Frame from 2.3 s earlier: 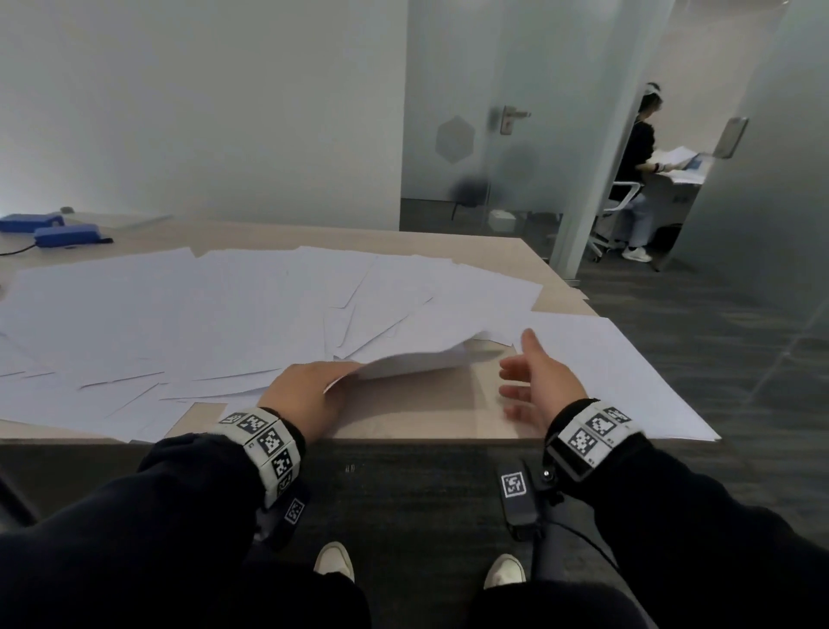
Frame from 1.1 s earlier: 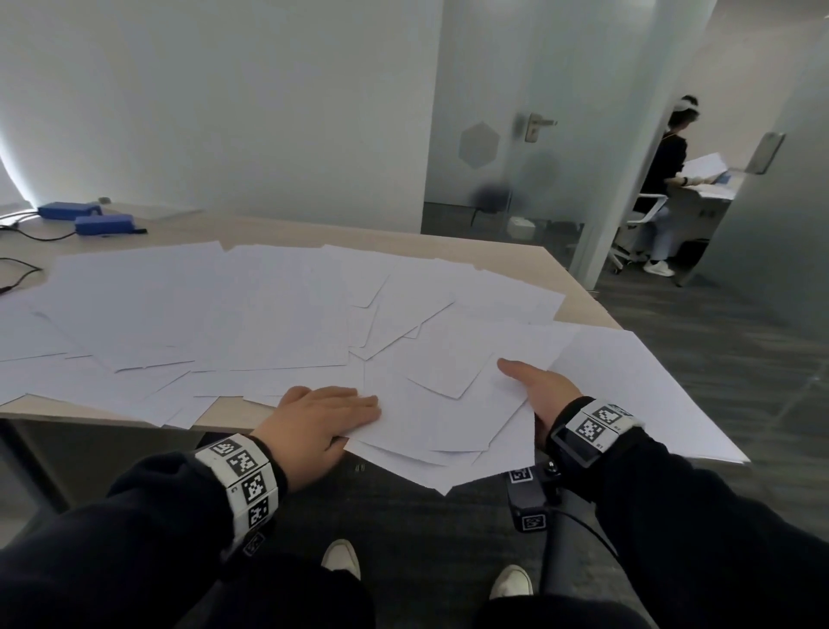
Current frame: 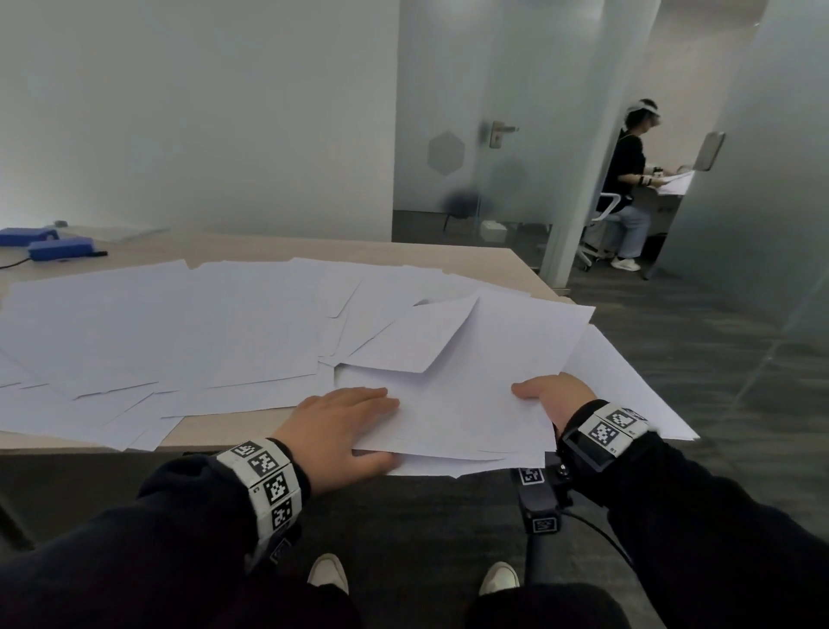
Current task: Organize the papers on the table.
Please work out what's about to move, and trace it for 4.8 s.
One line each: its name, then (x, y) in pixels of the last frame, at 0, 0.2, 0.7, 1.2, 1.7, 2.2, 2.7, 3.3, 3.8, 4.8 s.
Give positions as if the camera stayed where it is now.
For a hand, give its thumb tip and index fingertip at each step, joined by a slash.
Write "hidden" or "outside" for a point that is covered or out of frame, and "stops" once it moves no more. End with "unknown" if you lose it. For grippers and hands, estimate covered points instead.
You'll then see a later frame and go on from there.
bunch of white paper sheets: (460, 383) (510, 378) (563, 378) (501, 364) (465, 382) (498, 387) (489, 393) (492, 378) (438, 352) (445, 272)
left hand: (400, 457)/(398, 395) (437, 425)/(425, 385) (448, 355)/(447, 360) (390, 357)/(394, 357) (352, 396)/(344, 376) (458, 409)/(453, 446) (411, 382)/(407, 373) (472, 416)/(456, 378) (372, 340)/(372, 338) (388, 305)/(387, 293)
right hand: (507, 391)/(512, 388) (553, 389)/(557, 383) (634, 402)/(629, 391) (584, 384)/(577, 376) (540, 376)/(537, 384) (530, 407)/(530, 407) (536, 397)/(533, 397) (520, 395)/(523, 383) (484, 360)/(493, 357) (505, 261)/(513, 285)

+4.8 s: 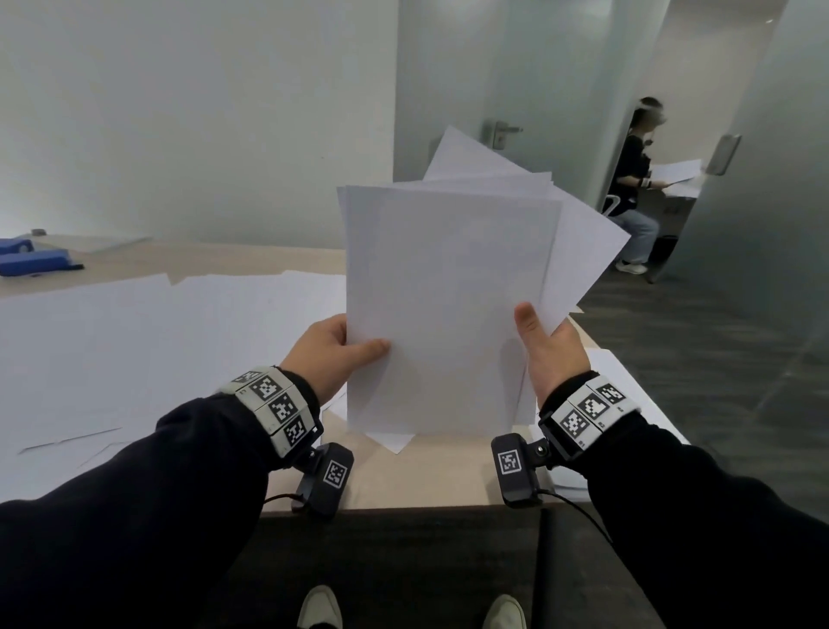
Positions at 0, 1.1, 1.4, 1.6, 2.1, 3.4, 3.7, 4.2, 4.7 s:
bunch of white paper sheets: (451, 305) (457, 319) (480, 327) (539, 370) (600, 417) stops
bunch of white paper sheets: hidden hidden hidden hidden hidden (287, 426) (287, 426) (264, 460) (279, 450)
left hand: (385, 342)/(384, 329) (389, 395)/(399, 390) (436, 376)/(435, 364) (505, 392)/(499, 380) (593, 436)/(554, 425) (374, 476)/(353, 424) (294, 474)/(271, 420) (292, 522)/(278, 451) (252, 504)/(269, 464)
right hand: (522, 296)/(530, 320) (492, 392)/(489, 378) (555, 391)/(551, 364) (629, 401)/(621, 375) (684, 443)/(675, 429) (399, 445)/(395, 417) (342, 482)/(362, 426) (367, 477)/(378, 481) (366, 466)/(358, 445)

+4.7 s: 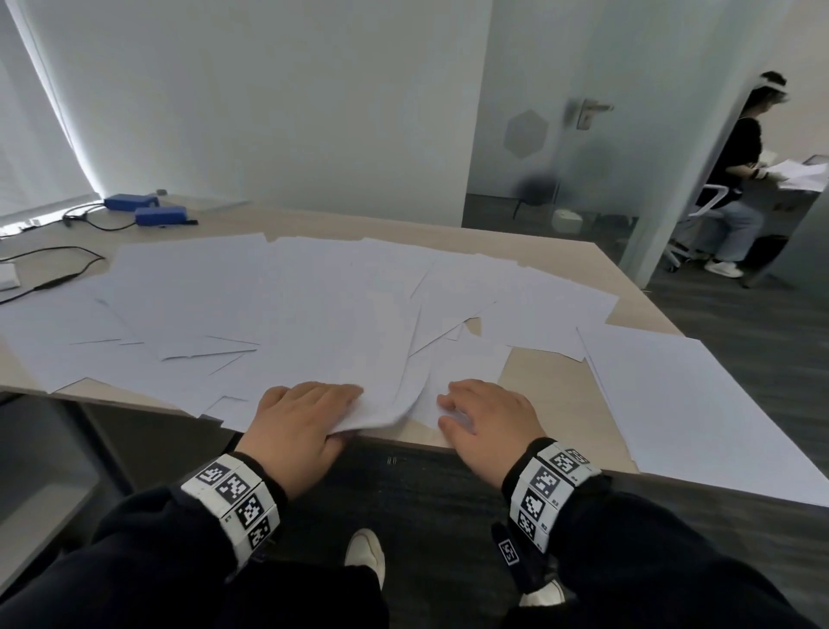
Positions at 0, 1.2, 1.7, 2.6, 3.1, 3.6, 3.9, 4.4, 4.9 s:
bunch of white paper sheets: (376, 379) (380, 378) (399, 380) (391, 372) (447, 402) (414, 334) (339, 366) (372, 355) (386, 357)
left hand: (346, 425)/(357, 398) (430, 439)/(422, 417) (369, 367)/(355, 408) (390, 419)/(411, 411) (424, 465)/(457, 427) (299, 437)/(272, 363) (200, 428)/(196, 376) (162, 378)/(179, 380) (171, 344)/(171, 366)
right hand: (443, 411)/(435, 394) (456, 415)/(449, 406) (430, 428)/(446, 398) (501, 380)/(489, 404) (505, 401)/(506, 410) (495, 348)/(498, 351) (406, 352)/(418, 361) (428, 356)/(429, 356) (443, 355)/(445, 353)

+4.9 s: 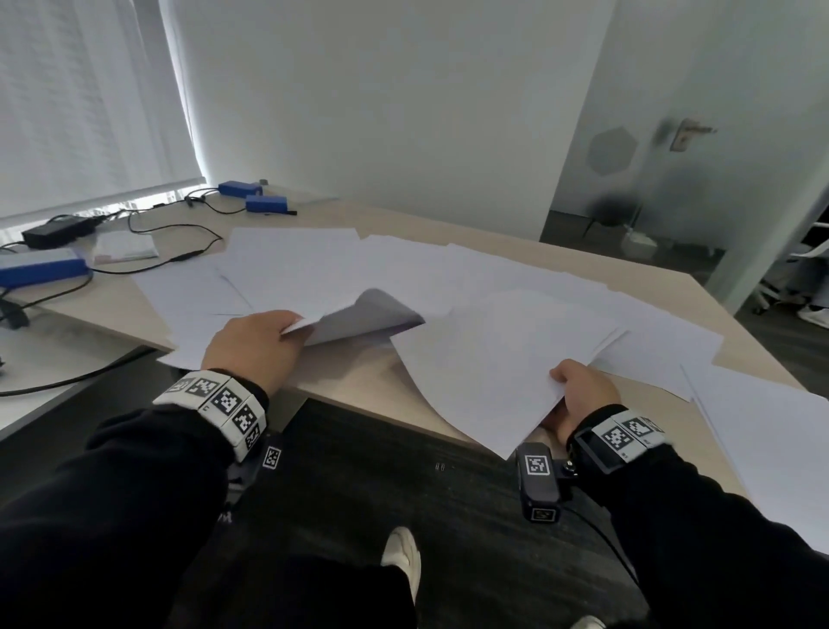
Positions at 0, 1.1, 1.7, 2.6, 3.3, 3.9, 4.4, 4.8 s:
bunch of white paper sheets: (499, 367) (699, 456) (648, 474) (684, 296) (659, 289) (656, 301) (659, 304) (663, 306)
left hand: (302, 326)/(300, 346) (572, 420)/(602, 432) (534, 438)/(573, 400) (552, 314)/(555, 302) (559, 311)/(558, 304) (541, 361)/(530, 334) (530, 379)/(547, 357) (535, 386)/(550, 366)

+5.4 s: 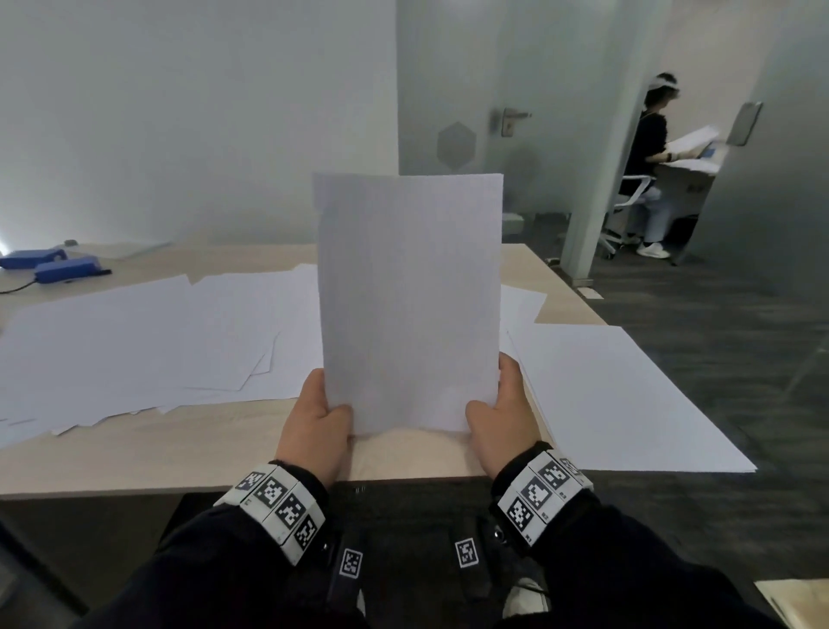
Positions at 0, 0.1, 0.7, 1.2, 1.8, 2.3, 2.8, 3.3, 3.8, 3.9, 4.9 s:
bunch of white paper sheets: (409, 302) (427, 317) (631, 375) (611, 392) (606, 380) stops
bunch of white paper sheets: hidden hidden hidden hidden outside outside (14, 412) (16, 426) outside outside (3, 392)
left hand: (346, 415)/(358, 381) (360, 423)/(372, 385) (578, 424)/(560, 370) (548, 425)/(545, 417) (222, 442)/(241, 426) (39, 445)/(11, 417) (43, 494)/(38, 434) outside outside/(4, 463) outside outside
right hand: (478, 409)/(482, 352) (505, 410)/(509, 358) (719, 428)/(690, 390) (682, 407)/(679, 380) (269, 437)/(252, 408) (88, 403)/(109, 405) (94, 439)/(126, 389) (67, 451)/(92, 400) (42, 522)/(12, 476) (55, 542)/(2, 469) (51, 401)/(84, 405)

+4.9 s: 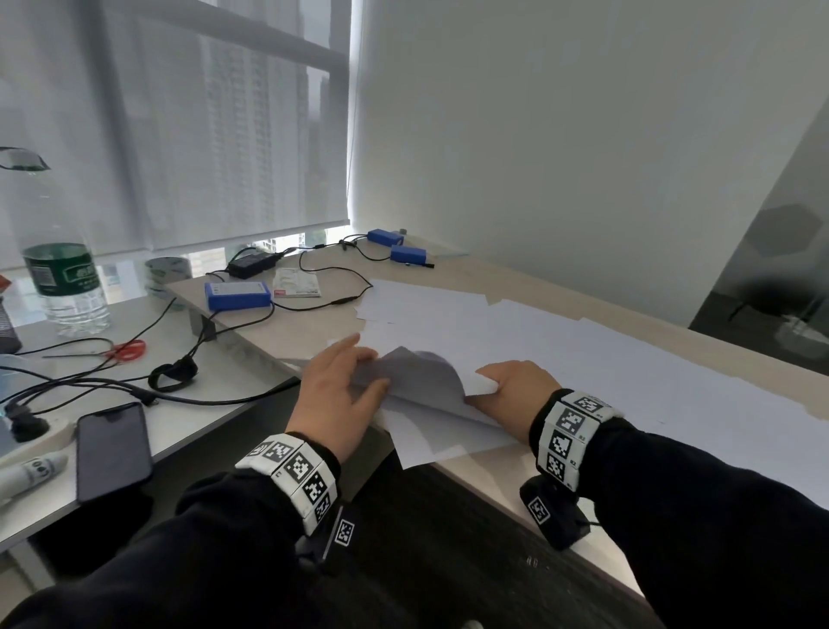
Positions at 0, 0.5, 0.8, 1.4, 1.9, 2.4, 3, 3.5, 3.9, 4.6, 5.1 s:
bunch of white paper sheets: (427, 363) (499, 303) (561, 260) (689, 447) (760, 534) (819, 508) outside outside outside outside outside
left hand: (383, 380)/(378, 355) (455, 423)/(451, 379) (519, 397)/(477, 372) (606, 457)/(603, 446) (640, 508)/(637, 495) (723, 492)/(720, 456) (820, 479)/(811, 456) (814, 497)/(795, 474) (826, 527)/(793, 495) outside outside
right hand: (467, 392)/(482, 405) (564, 329)/(561, 337) (667, 310)/(668, 319) (795, 513)/(792, 502) outside outside outside outside outside outside outside

